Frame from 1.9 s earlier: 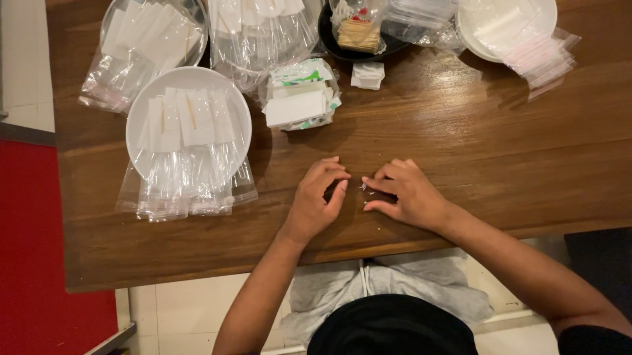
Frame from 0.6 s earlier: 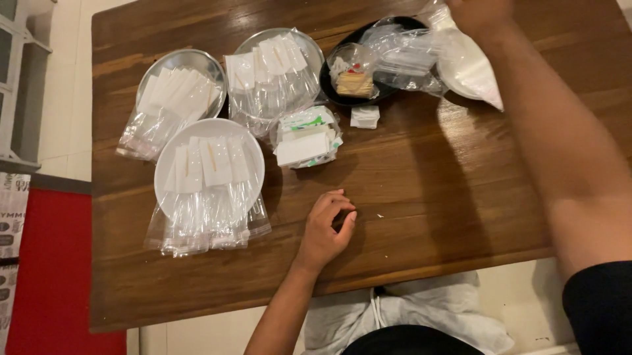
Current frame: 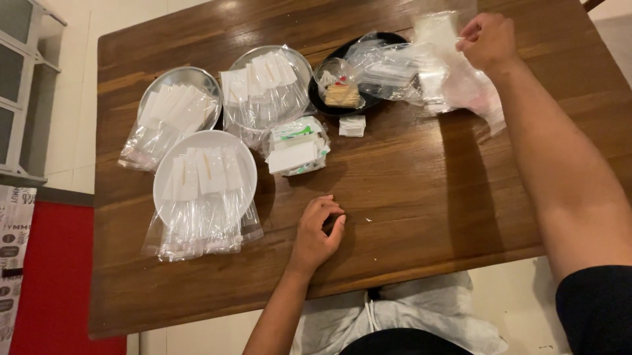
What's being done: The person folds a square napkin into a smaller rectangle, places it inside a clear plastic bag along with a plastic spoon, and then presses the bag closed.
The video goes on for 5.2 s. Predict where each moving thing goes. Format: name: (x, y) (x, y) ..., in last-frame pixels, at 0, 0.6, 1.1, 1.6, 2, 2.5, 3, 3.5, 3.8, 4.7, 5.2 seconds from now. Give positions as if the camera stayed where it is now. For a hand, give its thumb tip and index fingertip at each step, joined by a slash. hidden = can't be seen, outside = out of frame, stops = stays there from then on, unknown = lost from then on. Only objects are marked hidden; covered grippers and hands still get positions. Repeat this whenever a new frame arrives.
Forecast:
clear plastic bag: hidden (390, 176) (372, 217) stops
white paper napkin: (293, 156) (293, 156) (293, 156) (293, 156) (293, 156) (293, 156) (293, 156) (290, 151) (292, 152) (345, 155) (352, 172)
left hand: (342, 217)/(342, 215) (315, 210)/(321, 201) (328, 212)/(330, 205) (332, 211)/(333, 210) (329, 210)/(332, 210) (331, 210)/(333, 210) (334, 209)/(333, 208) (337, 211)/(333, 208) (341, 214)/(335, 212) (335, 181)/(333, 160) (349, 170)/(349, 161)
right hand: (456, 46)/(463, 39) (404, 162)/(394, 162) (304, 159)/(307, 147) (299, 148)/(304, 144) (299, 156)/(299, 149) (301, 147)/(306, 145) (298, 151)/(299, 146) (297, 152)/(295, 141) (297, 151)/(294, 143) (350, 131)/(358, 135) (365, 179)/(360, 138)

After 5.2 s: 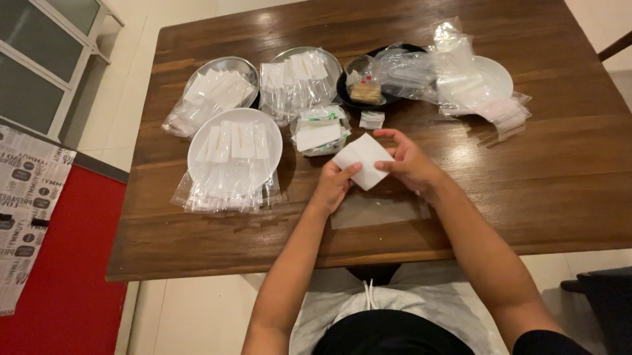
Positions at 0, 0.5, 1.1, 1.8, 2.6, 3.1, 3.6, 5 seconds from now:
left hand: (360, 160)/(361, 154) (360, 163)/(357, 161) (357, 164)/(339, 135) (359, 167)/(355, 147) (357, 167)/(358, 161) (353, 165)/(355, 159) (353, 165)/(353, 158) (351, 158)/(352, 151)
right hand: (374, 167)/(374, 132) (384, 165)/(377, 133) (378, 163)/(375, 137) (376, 167)/(373, 143) (380, 164)/(377, 157) (372, 164)/(370, 156) stops

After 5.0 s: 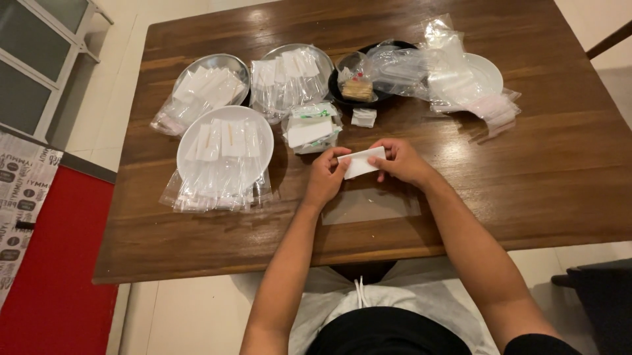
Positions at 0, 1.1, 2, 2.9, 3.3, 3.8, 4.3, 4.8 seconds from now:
clear plastic bag: (370, 204) (375, 200) (356, 189) (358, 201) (362, 205) (362, 199) (359, 208) (360, 213)
white paper napkin: (361, 163) (398, 141) (402, 138) (394, 147) (384, 153) (397, 141) (404, 162) (398, 167)
left hand: (350, 158)/(351, 151) (392, 200)/(374, 182) (365, 166)/(360, 171) (371, 177)/(368, 180) (375, 178)/(369, 180) (376, 180)/(370, 179) (379, 193)/(377, 188) (380, 196)/(379, 192)
right hand: (369, 160)/(368, 152) (404, 140)/(404, 134) (408, 132)/(407, 131) (397, 141)/(398, 136) (383, 153)/(387, 145) (395, 140)/(402, 135) (402, 159)/(401, 152) (395, 169)/(394, 160)

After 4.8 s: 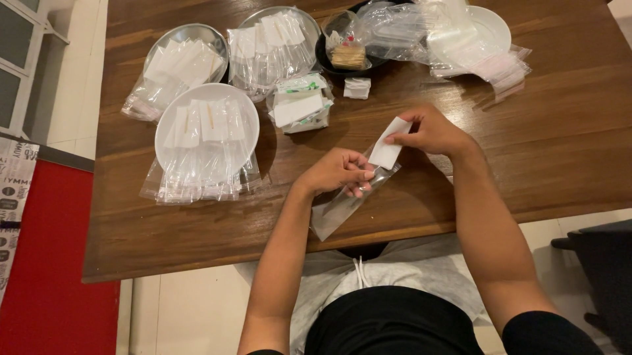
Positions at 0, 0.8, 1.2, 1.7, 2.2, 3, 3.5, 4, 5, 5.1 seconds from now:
clear plastic bag: (351, 196) (350, 199) (349, 200) (348, 201) (348, 204) (345, 208) (342, 209) (343, 215) (353, 208) (354, 205)
white paper napkin: (390, 143) (386, 152) (386, 150) (381, 144) (376, 148) (370, 145) (369, 146) (371, 154) (378, 144) (382, 138)
left hand: (372, 175)/(371, 171) (374, 178)/(372, 175) (373, 176)/(371, 174) (367, 160)/(365, 163) (358, 140)/(384, 171) (356, 141)/(387, 168) (359, 145)/(383, 166) (358, 144)/(382, 162) (370, 178)/(379, 173) (368, 178)/(378, 173)
right hand: (387, 146)/(386, 136) (380, 152)/(378, 140) (377, 158)/(374, 134) (374, 139)/(377, 127) (371, 143)/(374, 132) (366, 153)/(367, 135) (363, 143)/(367, 137) (364, 166)/(366, 160) (370, 157)/(374, 155) (372, 147)/(379, 150)

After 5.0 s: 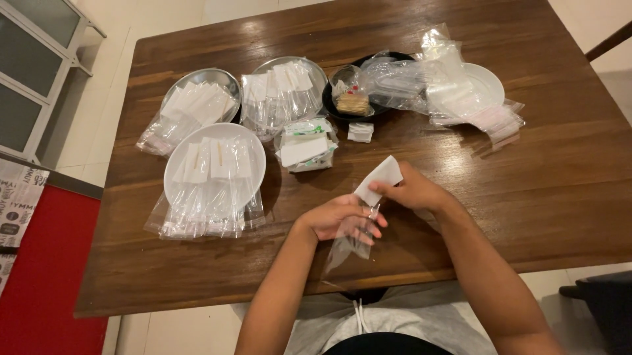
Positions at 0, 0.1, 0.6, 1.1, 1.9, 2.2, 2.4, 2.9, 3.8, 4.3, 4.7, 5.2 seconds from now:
white paper napkin: (378, 180) (382, 175) (381, 185) (380, 182) (381, 178) (386, 171) (387, 171) (386, 171) (379, 179) stops
left hand: (370, 212)/(379, 208) (369, 213)/(378, 208) (375, 213)/(384, 214) (369, 218)/(386, 210) (375, 221)/(377, 202) (374, 208)/(371, 208) (371, 198)/(371, 207) (372, 210)/(373, 208) stops
right hand: (370, 193)/(374, 191) (373, 183)/(379, 186) (368, 194)/(365, 190) (366, 194)/(370, 190) (378, 192)/(378, 183) (380, 184)/(381, 173) (382, 185)/(382, 174) (382, 180)/(382, 171) (370, 187)/(382, 184) (373, 195)/(379, 185) (369, 199)/(379, 190) (365, 193)/(376, 195)

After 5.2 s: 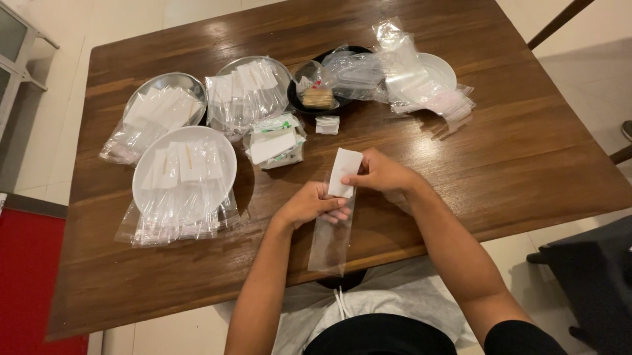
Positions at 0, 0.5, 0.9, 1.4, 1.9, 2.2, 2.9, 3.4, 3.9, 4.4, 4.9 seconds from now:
clear plastic bag: (333, 227) (332, 223) (336, 222) (334, 218) (333, 215) (334, 213) (335, 214) (330, 219) (333, 227) (332, 228) (336, 216)
white paper napkin: (345, 173) (338, 179) (341, 175) (338, 177) (336, 181) (336, 184) (337, 182) (338, 187) (343, 197) (340, 199) (337, 187)
left hand: (347, 203)/(348, 203) (346, 194)/(350, 191) (340, 180)/(353, 186) (320, 163)/(357, 189) (318, 160)/(355, 180) (318, 160)/(356, 179) (321, 160)/(357, 175) (322, 161)/(359, 186) (341, 175)/(359, 199) (342, 177)/(358, 198) (337, 176)/(356, 184)
right hand: (333, 185)/(344, 186) (337, 188)/(339, 189) (333, 176)/(339, 181) (336, 170)/(338, 171) (334, 166)/(326, 149) (334, 169)/(326, 153) (337, 168)/(334, 160) (338, 193)/(337, 189) (341, 202)/(345, 202) (340, 188)/(348, 197) (337, 175)/(334, 167)

